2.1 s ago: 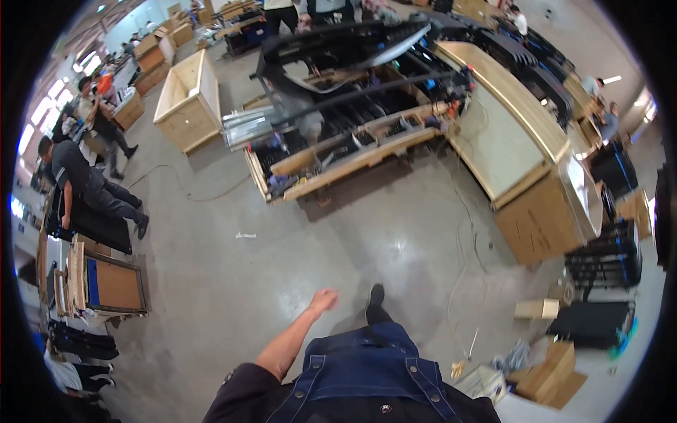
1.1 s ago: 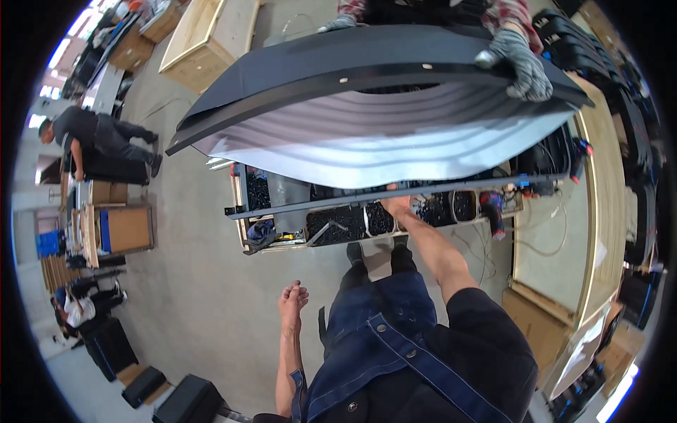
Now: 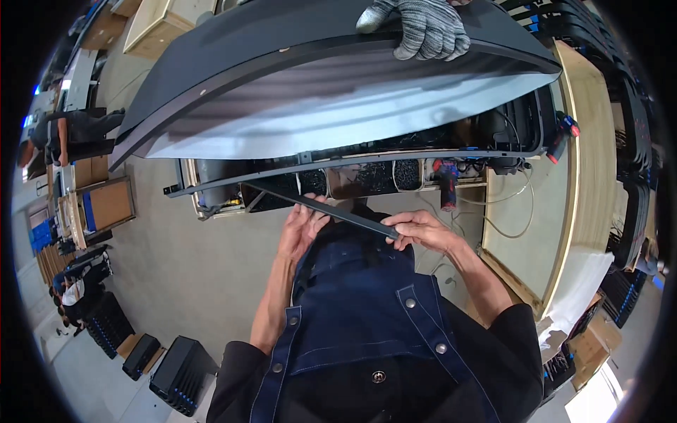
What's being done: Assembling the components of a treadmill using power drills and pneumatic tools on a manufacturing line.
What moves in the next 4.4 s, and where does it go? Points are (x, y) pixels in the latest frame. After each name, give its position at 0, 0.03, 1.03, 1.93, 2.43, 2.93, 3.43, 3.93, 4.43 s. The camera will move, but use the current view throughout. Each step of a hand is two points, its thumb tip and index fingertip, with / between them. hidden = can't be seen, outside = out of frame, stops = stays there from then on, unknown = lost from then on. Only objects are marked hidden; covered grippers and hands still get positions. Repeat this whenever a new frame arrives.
black flat metal bar: (323, 208) (324, 209) (286, 220) (269, 253) (267, 269) (254, 262) (241, 258) (236, 267) (250, 247)
left hand: (304, 208)/(312, 195) (304, 210)/(311, 196) (195, 235)/(205, 207) (277, 251)/(275, 244) (270, 268)/(270, 262) (254, 264)/(251, 254) (248, 260)/(242, 246) (251, 273)/(244, 259) (279, 258)/(271, 237)
right hand: (401, 222)/(388, 217) (401, 225)/(387, 220) (411, 217)/(405, 211) (352, 198)/(352, 200) (363, 166)/(369, 165) (340, 209)/(340, 205) (333, 248)/(333, 241) (338, 251)/(334, 238) (384, 244)/(371, 231)

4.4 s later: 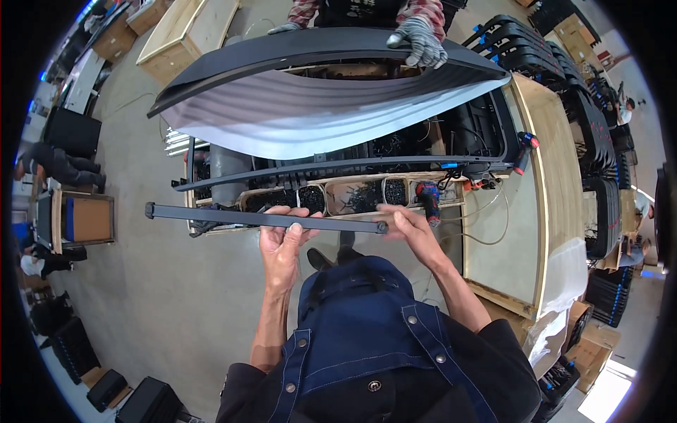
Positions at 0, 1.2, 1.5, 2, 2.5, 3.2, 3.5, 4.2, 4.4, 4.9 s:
black flat metal bar: (267, 220) (329, 90) (330, 104) (323, 115) (320, 132) (325, 143) (323, 149) (310, 134) (311, 134) (318, 135)
left hand: (299, 225)/(291, 209) (264, 85)/(264, 82) (226, 62)/(254, 65) (240, 53)/(264, 55) (250, 62)/(267, 68) (289, 121)/(294, 117) (313, 122)/(317, 127) (314, 123)/(316, 132) (315, 123)/(317, 132) (321, 130)/(323, 137)
right hand: (393, 218)/(378, 214) (328, 125)/(328, 136) (332, 133)/(334, 145) (327, 135)/(329, 145) (318, 140)/(322, 149) (321, 152)/(327, 160) (333, 166)/(335, 163) (323, 165)/(324, 164) (326, 165)/(324, 163) (327, 158)/(325, 161)

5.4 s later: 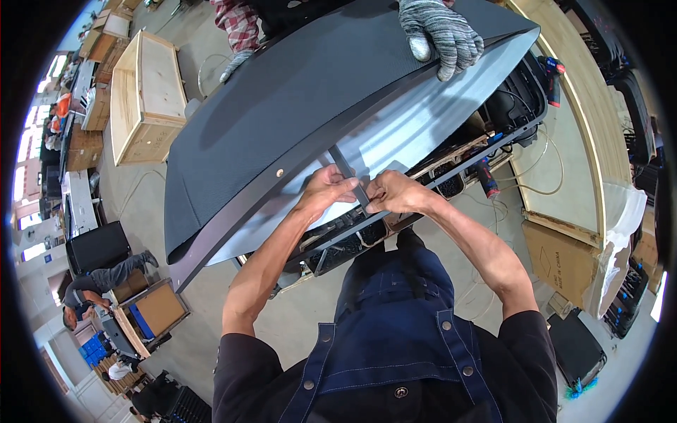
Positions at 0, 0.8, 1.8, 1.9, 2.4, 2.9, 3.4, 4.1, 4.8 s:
large black canopy panel: (314, 100) (314, 100) (323, 131) (322, 131) (323, 129) (327, 127) (337, 116) (321, 122) (321, 122)
left hand: (356, 179)/(355, 175) (332, 189)/(323, 182) (265, 247)/(273, 240) (265, 247)/(275, 241) (276, 253)/(289, 248) (275, 265)/(296, 242) (270, 255)/(282, 236) (304, 267)/(322, 268) (399, 281)/(399, 287)
right hand: (371, 210)/(374, 203) (389, 191)/(382, 172) (514, 100)/(515, 111) (517, 106)/(519, 118) (510, 114)/(513, 125) (515, 135)/(520, 130) (512, 135)/(522, 127) (539, 134)/(539, 135) (523, 140)/(521, 138)

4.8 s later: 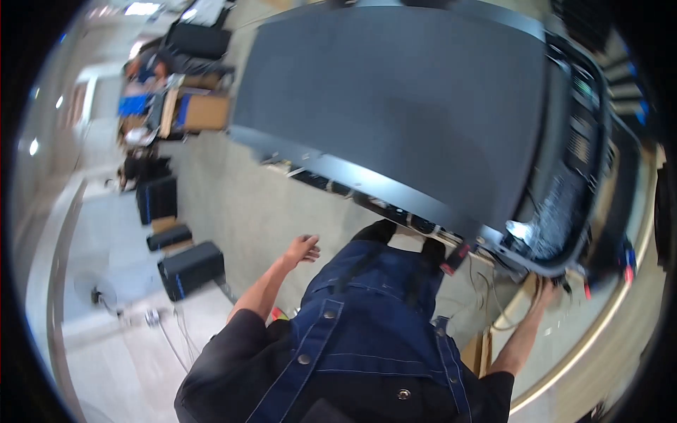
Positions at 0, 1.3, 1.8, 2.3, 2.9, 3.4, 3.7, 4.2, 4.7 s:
black pneumatic screwdriver with hose: hidden (314, 281) (247, 228) (252, 218) (194, 168) (202, 164) (254, 166) stops
L-shaped metal socket wrench: (292, 172) (292, 172) (292, 172) (292, 172) (292, 172) (292, 172) (292, 172) (304, 173) (290, 237)
small silver bolt: hidden hidden (306, 218) (324, 198) (252, 165) (256, 171) (261, 170) (270, 168) (279, 166)
left hand: (312, 237)/(312, 243) (318, 194)/(326, 190) (286, 220)/(299, 216) (309, 197)/(316, 197) (282, 153)/(303, 158) (282, 150)/(303, 151) (303, 174)/(308, 174) (298, 175)/(298, 167) (294, 213)/(306, 210)
right hand: (538, 272)/(541, 269) (364, 287)/(407, 254) (306, 205)/(330, 178) (305, 196)/(332, 169) (254, 163)/(238, 145) (247, 162)/(253, 124) (292, 179)/(307, 149) (340, 193)/(342, 187) (347, 189)/(350, 187)

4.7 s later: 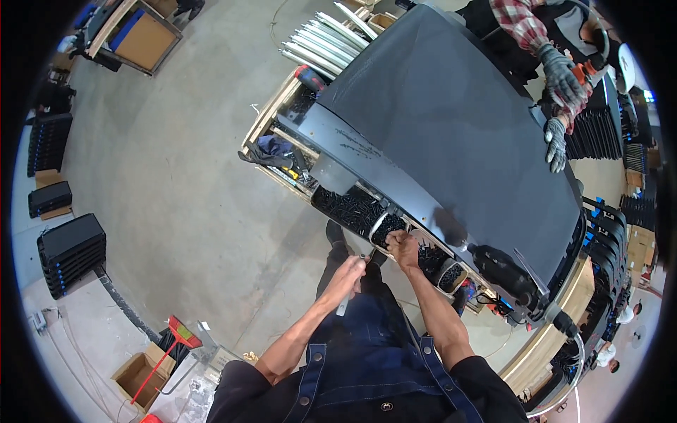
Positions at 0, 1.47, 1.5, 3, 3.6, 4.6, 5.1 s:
L-shaped metal socket wrench: (348, 294) (421, 304) (419, 301) (375, 305) (390, 246) stops
left hand: (359, 266)/(366, 262) (414, 299)/(414, 293) (414, 298)/(414, 292) (418, 284)/(409, 276) (387, 190)/(391, 196) (385, 190)/(385, 202) (383, 186)/(386, 193)
right hand: (387, 236)/(388, 235) (432, 291)/(429, 291) (431, 292)/(427, 291) (423, 280)/(415, 278) (499, 301)/(504, 300) (518, 308)/(538, 286) (518, 308)/(538, 286)

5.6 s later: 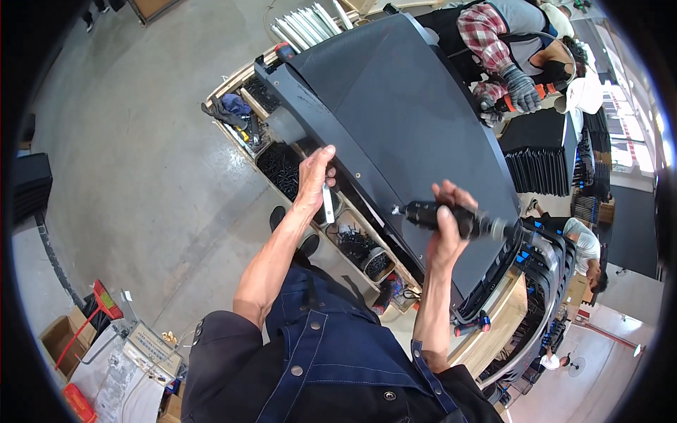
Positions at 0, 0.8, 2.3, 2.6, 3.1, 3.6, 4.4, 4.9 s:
black pneumatic screwdriver with hose: (446, 219) (451, 206) (444, 214) (444, 227) (451, 207) (443, 225) (443, 212) (442, 213)
L-shaped metal socket wrench: (328, 202) (323, 201) (319, 197) (318, 200) (327, 231) (352, 233) stops
small silver bolt: (396, 210) (393, 209) (397, 207) (398, 211) (397, 206) (391, 201) (390, 196) (388, 196)
left hand: (330, 147)/(333, 157) (328, 147)/(327, 161) (323, 144)/(325, 156) (323, 149)/(324, 160) (339, 189)/(343, 193) (382, 207)/(379, 212) (385, 209)/(388, 199) (385, 204)/(384, 192)
right hand: (440, 210)/(457, 187) (428, 201)/(445, 177) (415, 213)/(430, 187) (418, 225)/(438, 200) (429, 200)/(446, 178) (417, 225)/(443, 201) (429, 214)/(449, 197) (428, 220)/(449, 195)

